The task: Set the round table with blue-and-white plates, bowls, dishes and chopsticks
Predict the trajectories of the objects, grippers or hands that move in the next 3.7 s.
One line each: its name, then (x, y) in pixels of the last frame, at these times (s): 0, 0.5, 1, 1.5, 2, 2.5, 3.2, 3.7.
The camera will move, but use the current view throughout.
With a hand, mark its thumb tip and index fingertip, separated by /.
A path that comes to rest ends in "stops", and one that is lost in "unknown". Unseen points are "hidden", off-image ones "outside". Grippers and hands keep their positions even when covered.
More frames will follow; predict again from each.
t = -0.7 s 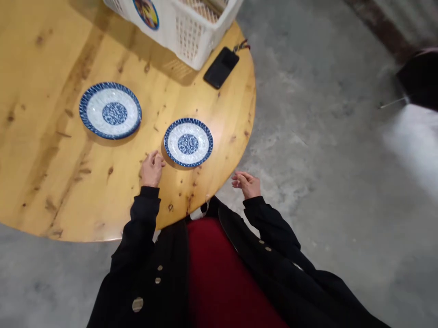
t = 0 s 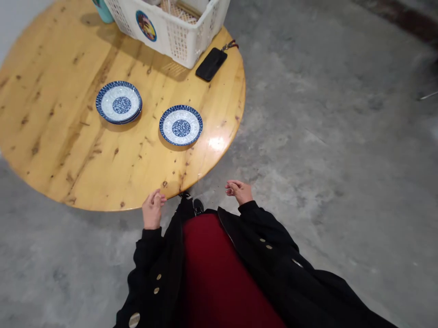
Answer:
left hand: (159, 193)/(160, 190) (172, 225)/(172, 219) (94, 262)/(101, 251) (80, 248)/(90, 237) (57, 215)/(68, 211) (66, 196)/(75, 195) (65, 177)/(74, 177) (65, 176)/(75, 177)
right hand: (227, 182)/(227, 183) (210, 205)/(209, 203) (164, 214)/(163, 213) (166, 195)/(167, 195) (177, 155)/(175, 158) (185, 141)/(183, 142) (185, 144)/(184, 142) (183, 145)/(183, 143)

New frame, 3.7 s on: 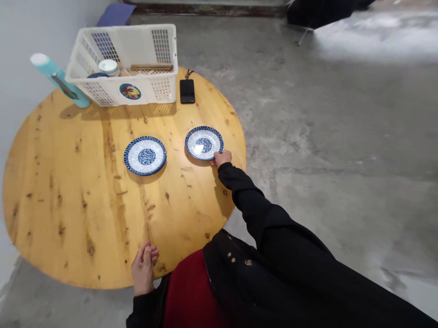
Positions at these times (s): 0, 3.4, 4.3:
blue-and-white plate: (145, 156) (148, 147) (161, 220)
left hand: (151, 245)/(150, 243) (130, 160)/(127, 154) unknown
right hand: (214, 155)/(212, 154) (169, 152)/(168, 149) (178, 229)/(183, 227)

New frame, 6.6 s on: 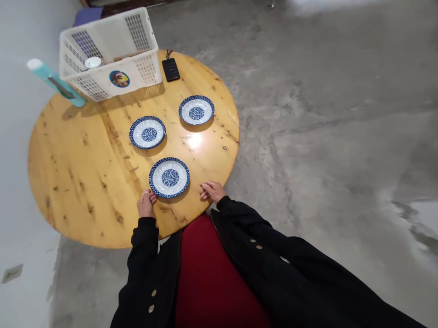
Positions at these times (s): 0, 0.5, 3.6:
blue-and-white plate: (147, 132) (147, 132) (133, 141)
left hand: (148, 190)/(152, 191) (154, 225)/(155, 223) (67, 196)/(79, 195)
right hand: (200, 184)/(201, 186) (205, 186)/(205, 186) (151, 157)/(155, 160)

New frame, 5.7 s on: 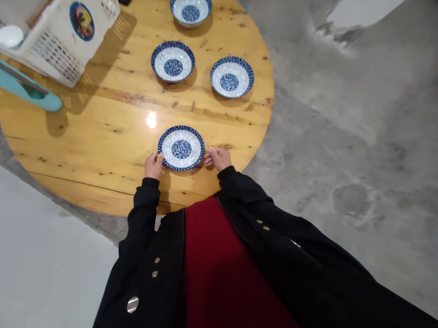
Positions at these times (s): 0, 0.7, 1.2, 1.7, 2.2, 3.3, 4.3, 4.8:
blue-and-white plate: (173, 62) (173, 62) (173, 62) (173, 62) (173, 62) (173, 62) (159, 74) hidden
left hand: (164, 153)/(165, 153) (169, 160)/(170, 161) (168, 160)/(168, 162) (167, 160)/(167, 162) (166, 158)/(166, 161) (142, 192)/(146, 190) (144, 196)/(150, 195) (101, 199)/(114, 196)
right hand: (208, 145)/(210, 153) (229, 146)/(228, 149) (204, 149)/(205, 154) (199, 153)/(198, 155) (199, 152)/(199, 155) (219, 142)/(219, 142) (182, 88)/(184, 90) unknown

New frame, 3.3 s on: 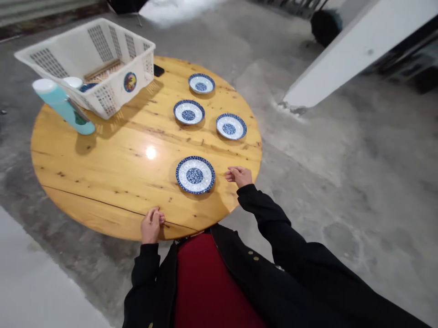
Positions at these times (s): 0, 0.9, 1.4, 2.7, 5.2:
blue-and-white plate: (189, 113) (194, 119) hidden (112, 182) (115, 172)
left hand: (159, 209)/(159, 208) (159, 214)/(163, 214) (122, 211)/(131, 211) unknown
right hand: (229, 169)/(229, 169) (197, 128)/(200, 129) unknown

